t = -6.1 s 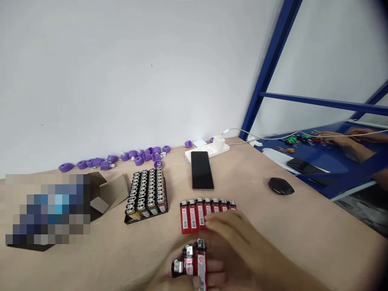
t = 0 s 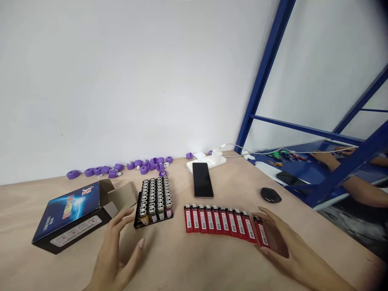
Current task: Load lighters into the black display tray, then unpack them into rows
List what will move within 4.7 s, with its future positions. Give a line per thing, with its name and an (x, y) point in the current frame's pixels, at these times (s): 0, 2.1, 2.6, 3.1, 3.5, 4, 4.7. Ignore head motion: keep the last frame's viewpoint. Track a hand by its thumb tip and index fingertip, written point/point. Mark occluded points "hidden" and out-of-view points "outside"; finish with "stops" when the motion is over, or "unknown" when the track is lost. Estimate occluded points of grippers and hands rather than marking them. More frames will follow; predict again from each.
red lighter: (262, 232) hidden (232, 225) stops
bunch of yellow lighters: hidden (142, 210) (138, 209) (152, 249) (165, 288) outside outside
left hand: (139, 241)/(135, 218) (141, 218)/(142, 204) (141, 212)/(137, 202) (148, 229)/(159, 227) (176, 267)/(177, 243) (180, 273)/(179, 240) (180, 274)/(178, 232)

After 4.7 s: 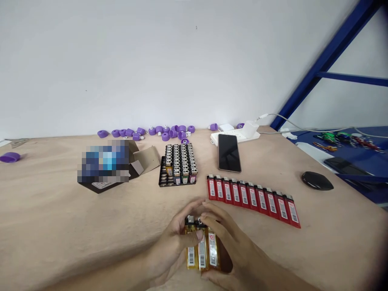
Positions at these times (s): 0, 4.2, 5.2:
bunch of yellow lighters: (202, 247) (241, 272) (232, 279)
right hand: (210, 265)/(200, 217) outside/(217, 235) outside/(241, 250)

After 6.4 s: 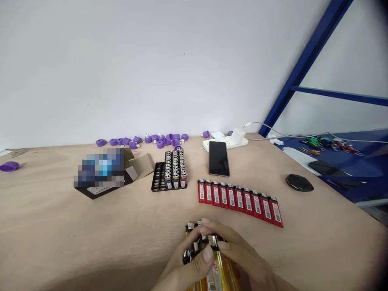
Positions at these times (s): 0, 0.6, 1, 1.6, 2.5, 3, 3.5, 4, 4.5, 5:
bunch of yellow lighters: (207, 265) (202, 264) (195, 256) (155, 228) (164, 233) (155, 229) (163, 240) (165, 240) (166, 237) (173, 263)
yellow lighter: hidden hidden hidden (166, 227) (166, 247) (166, 244) (178, 248) (182, 251) (182, 248) (181, 247)
left hand: (211, 247)/(212, 230) (217, 259)/(211, 232) (211, 247)/(204, 228) (172, 213)/(165, 207) (172, 229)/(180, 224) (166, 230)/(171, 229) (170, 243)/(179, 236) (170, 244)/(179, 236) (170, 241)/(181, 228) (198, 258)/(195, 236)
right hand: (213, 286)/(220, 246) (205, 281)/(202, 229) outside/(205, 220) (234, 276)/(216, 223) (228, 275)/(212, 221) (233, 279)/(213, 221) (230, 268)/(214, 219) (231, 272)/(214, 221) (230, 268)/(214, 221) outside/(206, 232)

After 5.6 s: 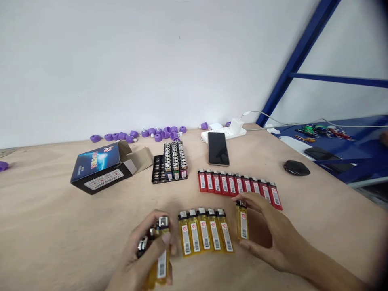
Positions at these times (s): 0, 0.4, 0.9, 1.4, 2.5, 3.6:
bunch of yellow lighters: (155, 252) (158, 231) (157, 232) (164, 235) (158, 240) (186, 271)
yellow lighter: (243, 221) (237, 234) (236, 230) stops
yellow lighter: (162, 252) (163, 235) (163, 240) (176, 239) (177, 227) (177, 227)
left hand: (173, 226)/(173, 225) (171, 229)/(168, 234) (167, 226)/(170, 210) (174, 232)/(179, 214) (178, 224)/(176, 212) (201, 286)/(202, 225)
right hand: (242, 234)/(238, 196) (242, 253)/(229, 204) (239, 251)/(227, 204) (237, 251)/(228, 203) (231, 247)/(222, 203) unknown

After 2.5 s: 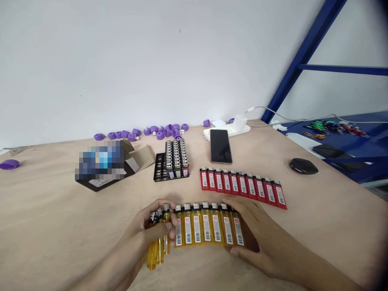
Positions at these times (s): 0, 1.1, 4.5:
bunch of yellow lighters: (158, 238) (186, 269) hidden
left hand: (178, 223)/(177, 210) (201, 286)/(203, 224) (180, 267)/(186, 198)

